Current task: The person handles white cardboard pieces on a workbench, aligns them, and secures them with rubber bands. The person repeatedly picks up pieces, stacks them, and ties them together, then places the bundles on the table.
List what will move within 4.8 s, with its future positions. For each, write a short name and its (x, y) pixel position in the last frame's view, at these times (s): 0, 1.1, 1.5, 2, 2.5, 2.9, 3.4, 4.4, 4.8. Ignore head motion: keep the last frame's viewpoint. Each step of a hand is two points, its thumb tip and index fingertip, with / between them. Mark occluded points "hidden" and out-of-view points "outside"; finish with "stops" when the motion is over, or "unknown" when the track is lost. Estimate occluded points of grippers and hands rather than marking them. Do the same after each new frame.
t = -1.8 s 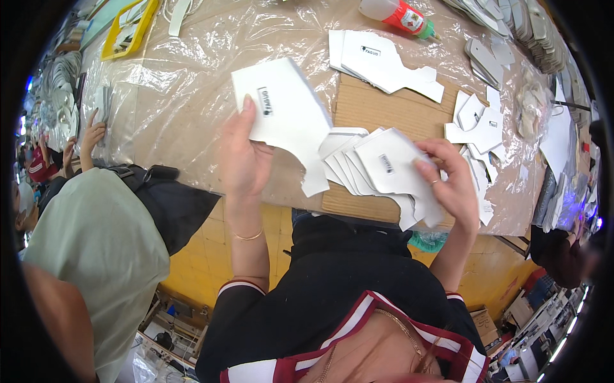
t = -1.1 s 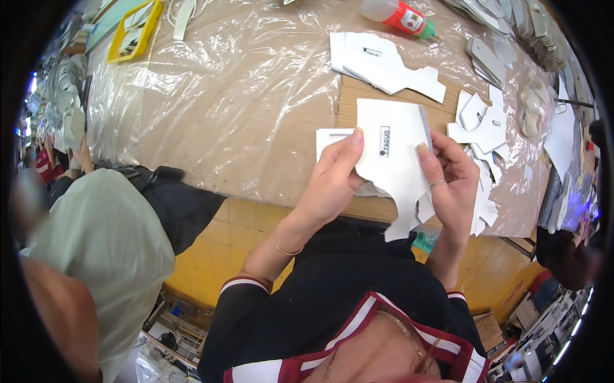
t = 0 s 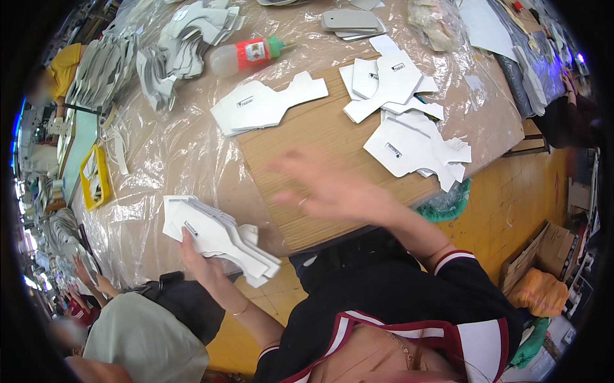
stack of white logo-printed cutouts: (408, 148) (408, 148) (408, 148) (406, 142) (375, 181) (356, 178) (434, 137) stops
white logo-printed cutout: (393, 79) (392, 84) (423, 54) (408, 70) (408, 70) (408, 70) (408, 70) (336, 175) (429, 140)
left hand: (187, 230)/(182, 218) (335, 188)/(326, 166) (337, 199)/(331, 177) (404, 170)/(380, 144) (363, 176)/(351, 161) (344, 181)/(339, 165) (361, 181)/(355, 164) (331, 214)/(328, 200) (359, 252)/(369, 238)
right hand: (286, 195)/(280, 164) (411, 76)/(420, 65) (446, 59)/(446, 48) (416, 150)/(434, 117) (386, 190)/(396, 140) (362, 195)/(367, 146) (436, 82)/(449, 69) (362, 171)/(370, 142) (458, 127)/(461, 105)

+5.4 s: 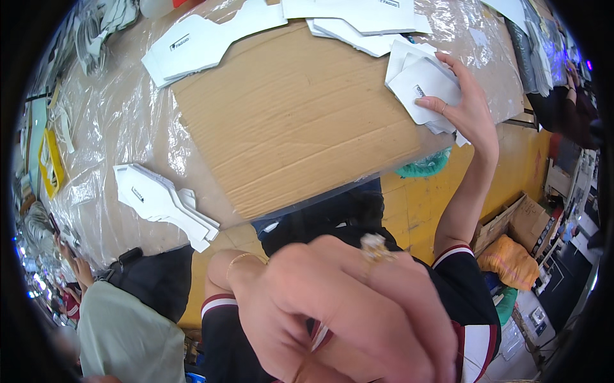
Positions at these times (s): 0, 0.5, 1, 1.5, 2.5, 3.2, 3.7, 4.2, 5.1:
stack of white logo-printed cutouts: (422, 86) (453, 114) (285, 166) (303, 138) (318, 168) stops
white logo-printed cutout: (377, 12) (377, 12) (377, 12) (377, 12) (373, 7) (437, 5) stops
small stack of white cutouts: (357, 36) (357, 36) (357, 36) (357, 36) (357, 36) (364, 20) (380, 41) (339, 73) (322, 66)
left hand: outside (335, 175)/(324, 124) (287, 166)/(269, 123) (316, 175)/(289, 113) (320, 173)/(292, 104) (336, 26)/(311, 21) (327, 44)/(316, 31) (338, 161)/(321, 122) (291, 101)/(270, 75)
right hand: (421, 98)/(441, 61) (464, 94)/(452, 87) (339, 149)/(346, 106) (343, 136)/(355, 105) (375, 54)/(386, 23) (455, 20)/(470, 19) (384, 25)/outside (335, 45)/(320, 36) (334, 94)/(348, 37)

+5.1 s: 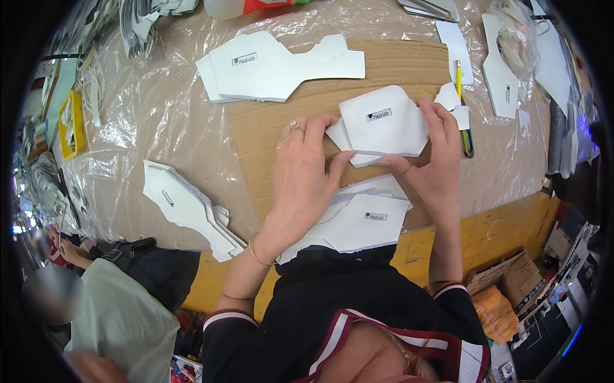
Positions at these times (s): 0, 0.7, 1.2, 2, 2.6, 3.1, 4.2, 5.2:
small stack of white cutouts: (382, 124) (427, 78) (418, 94) stops
white logo-printed cutout: hidden (422, 178) (360, 132) (365, 129) (352, 130) (251, 68) (245, 70) (245, 70)
left hand: (345, 151)/(332, 121) (393, 70)/(384, 46) (311, 146)/(306, 126) (323, 157)/(326, 149) (331, 153)/(338, 151) (339, 147)/(340, 145) (327, 156)/(337, 152) (342, 171)/(346, 168)
right hand: (385, 155)/(415, 105) (438, 185)/(445, 165) (375, 147)/(383, 124) (365, 171)/(361, 157) (339, 141)/(335, 117) (312, 70)/(311, 63) (348, 180)/(349, 161) (357, 170)/(356, 159)

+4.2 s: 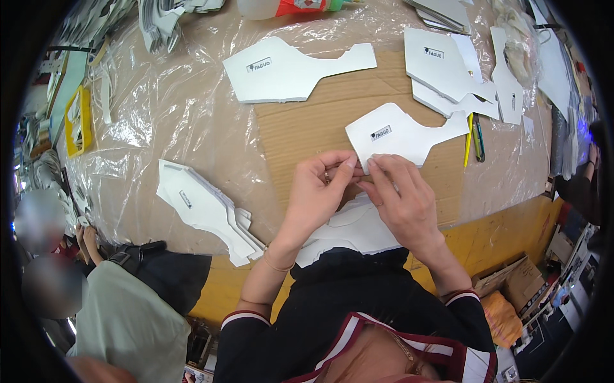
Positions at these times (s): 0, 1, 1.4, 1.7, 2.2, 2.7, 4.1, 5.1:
left hand: (352, 159)/(359, 156) (366, 175)/(368, 172) (368, 174)/(370, 172) (366, 171)/(369, 171) (362, 171)/(363, 174) (372, 159)/(375, 155) (372, 152)/(373, 148) (347, 159)/(343, 152)
right hand: (371, 183)/(374, 164) (380, 174)/(380, 162) (385, 171)/(382, 162) (376, 173)/(376, 164) (395, 163)/(390, 155) (394, 165)/(394, 154) (394, 149)/(392, 151) (397, 160)/(401, 151)

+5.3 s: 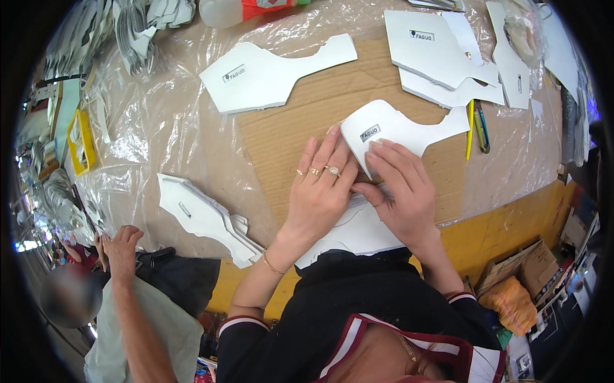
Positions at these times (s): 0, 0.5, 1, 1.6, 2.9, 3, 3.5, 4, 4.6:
left hand: (349, 172)/(351, 155) (345, 180)/(362, 150) (345, 178)/(366, 144) (355, 182)/(356, 163) (344, 196)/(348, 172) (343, 197)/(349, 171) (341, 199)/(350, 170) (330, 188)/(344, 160) (358, 167)/(355, 134)
right hand: (370, 174)/(373, 155) (379, 155)/(384, 143) (426, 129)/(421, 130) (384, 173)/(376, 158) (389, 178)/(370, 156) (387, 179)/(369, 156) (381, 179)/(368, 154) (374, 178)/(367, 157) (371, 157)/(364, 122)

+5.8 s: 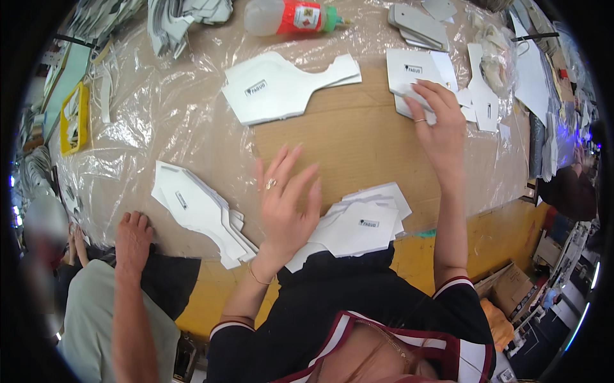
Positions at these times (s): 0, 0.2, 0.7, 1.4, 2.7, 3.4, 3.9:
white logo-printed cutout: (415, 75) (414, 73) (358, 140) stops
left hand: (316, 185)/(317, 167) (334, 185)/(335, 170) (318, 165)/(316, 147) (319, 182)/(321, 174) (336, 172)/(342, 172) (339, 161)/(343, 161) (334, 162)/(340, 167)
right hand: (402, 101)/(409, 80) (421, 101)/(419, 85) (367, 182)/(362, 169) (350, 179)/(345, 166) (352, 173)/(352, 163) (367, 165)/(366, 159) (351, 162)/(356, 152)

